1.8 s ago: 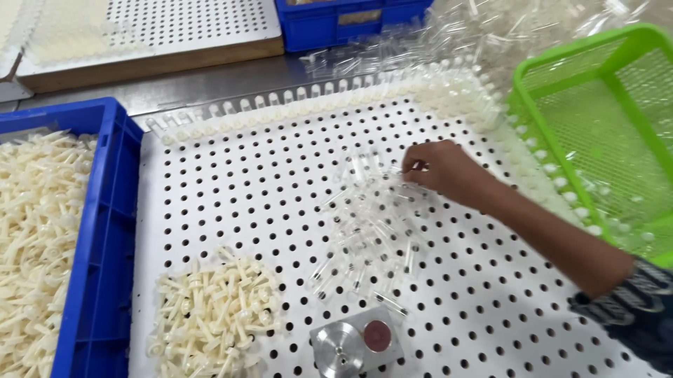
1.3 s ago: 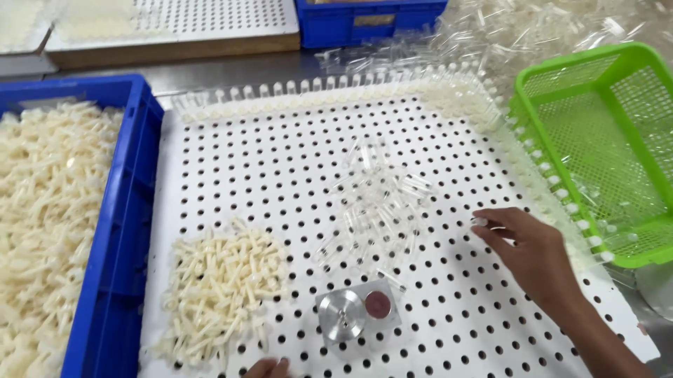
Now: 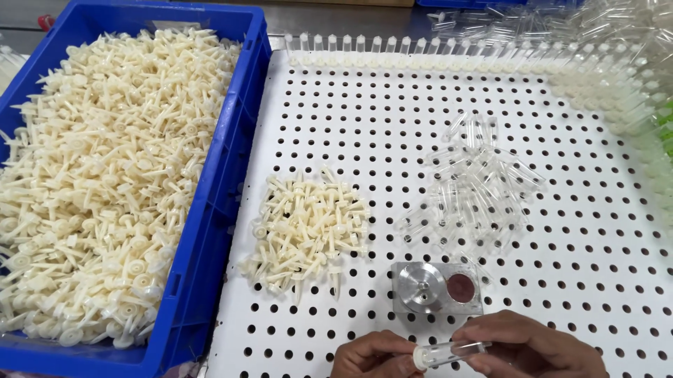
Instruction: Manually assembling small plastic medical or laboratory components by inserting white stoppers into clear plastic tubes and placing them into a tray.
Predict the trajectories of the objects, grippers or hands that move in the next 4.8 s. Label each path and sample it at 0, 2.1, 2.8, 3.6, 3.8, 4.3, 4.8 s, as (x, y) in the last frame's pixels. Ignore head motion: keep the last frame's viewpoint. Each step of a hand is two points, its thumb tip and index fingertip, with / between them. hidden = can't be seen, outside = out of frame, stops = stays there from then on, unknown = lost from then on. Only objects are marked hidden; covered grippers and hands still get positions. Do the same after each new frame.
clear plastic tube: hidden (584, 256) (470, 287) (447, 354) (451, 350) (631, 151) hidden
white plastic stopper: hidden hidden (344, 312) (423, 362) (429, 357) (595, 146) hidden
left hand: (408, 358)/(411, 349) (326, 318)/(326, 308) (341, 320)/(336, 303) (410, 356)/(409, 342) (417, 360)/(415, 347) (318, 298)/(307, 273) (310, 295)/(301, 279)
right hand: (481, 353)/(476, 330) (577, 272)/(579, 250) (480, 301)/(475, 271) (470, 347)/(469, 335) (468, 342)/(467, 337) (611, 158)/(617, 144) (586, 140)/(590, 123)

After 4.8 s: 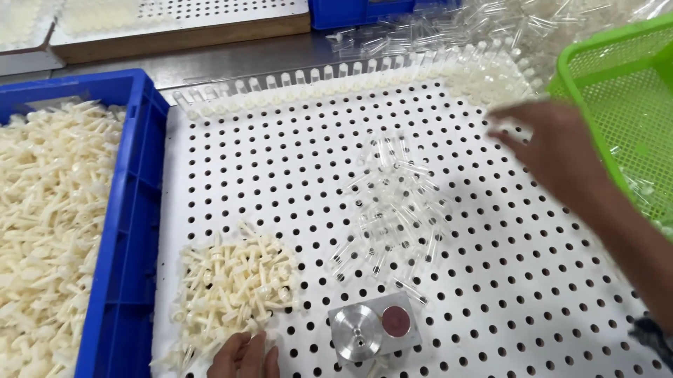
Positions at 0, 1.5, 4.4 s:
left hand: (271, 351)/(257, 337) outside/(298, 370) outside/(280, 375)
right hand: (488, 141)/(488, 124) (423, 335)/(414, 309) (496, 243)/(499, 220)

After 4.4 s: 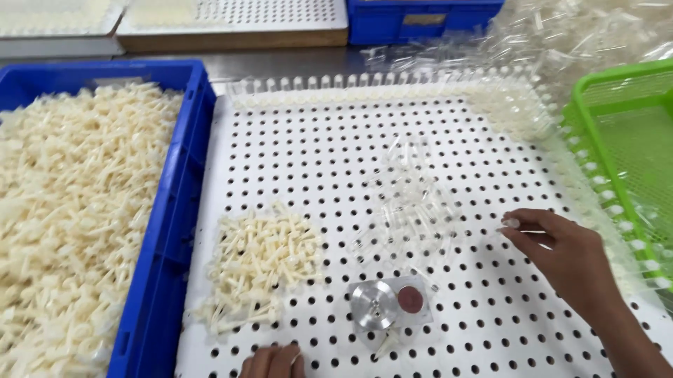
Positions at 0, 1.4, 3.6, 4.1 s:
clear plastic tube: (509, 224) (419, 361) hidden hidden
clear plastic tube: hidden hidden (501, 221) (427, 296)
left hand: (296, 357)/(294, 346) outside/(375, 365) (289, 360)/(287, 351) (312, 352)/(307, 342)
right hand: (508, 239)/(512, 221) (440, 357)/(435, 339) (495, 227)/(492, 215) (445, 311)/(437, 283)

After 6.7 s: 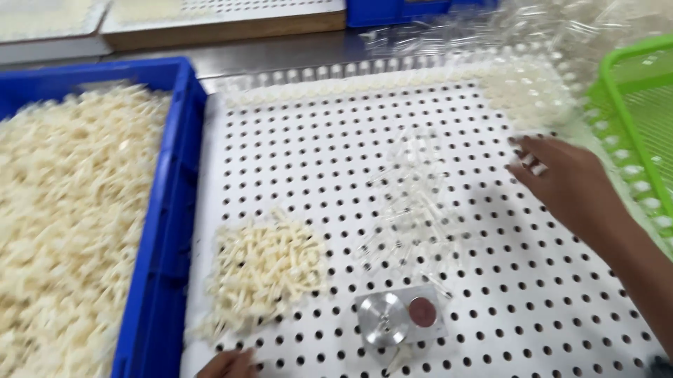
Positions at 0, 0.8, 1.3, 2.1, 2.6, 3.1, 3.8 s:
clear plastic tube: hidden (419, 306) (413, 365) (411, 365) (482, 196) hidden hidden
white plastic stopper: hidden (325, 354) outside outside (461, 200) hidden hidden
right hand: (511, 172)/(515, 151) (432, 322)/(421, 292) (441, 362)/(431, 339) (431, 353)/(431, 349) (498, 213)/(499, 184) (501, 112)/(509, 97) (478, 262)/(483, 234)

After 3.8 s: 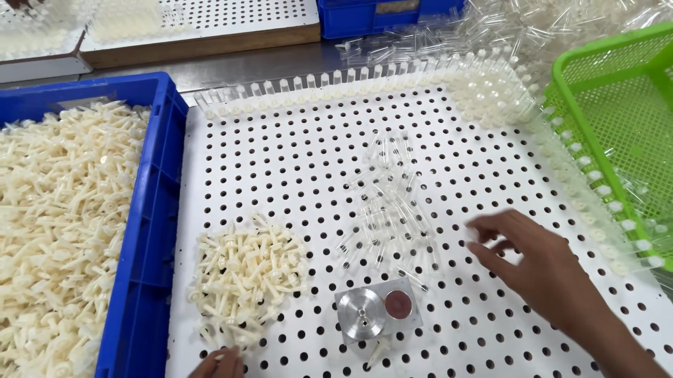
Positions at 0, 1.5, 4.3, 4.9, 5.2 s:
clear plastic tube: (473, 234) (412, 342) (450, 202) (407, 311) (415, 302)
white plastic stopper: hidden (348, 375) (435, 223) (394, 317) (402, 318)
left hand: (236, 358)/(235, 348) outside/(336, 370) (388, 333)/(364, 302) (391, 331)/(397, 312) (398, 333)/(405, 315)
right hand: (466, 254)/(469, 228) (437, 347)/(429, 318) (476, 199)/(463, 180) (426, 317)/(407, 293) (427, 323)/(410, 289)

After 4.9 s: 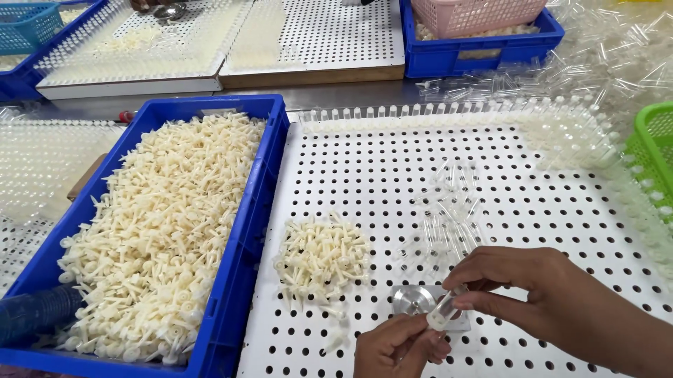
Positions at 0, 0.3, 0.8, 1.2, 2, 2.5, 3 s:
clear plastic tube: (448, 307) (456, 305) (478, 328) (506, 326) (545, 360) (513, 376) (464, 311)
white plastic stopper: (435, 321) (443, 322) (464, 348) (463, 343) (465, 370) (470, 376) (376, 358)
left hand: (431, 333)/(439, 318) (438, 334)/(446, 322) (457, 352)/(466, 340) (459, 355)/(467, 339) (458, 377)/(466, 363) outside/(461, 362) (371, 367)/(363, 355)
right hand: (464, 313)/(450, 292) (465, 324)/(453, 294) (495, 314)/(485, 321) (515, 349)/(509, 326) outside/(507, 364) outside/(537, 318) (478, 335)/(465, 273)

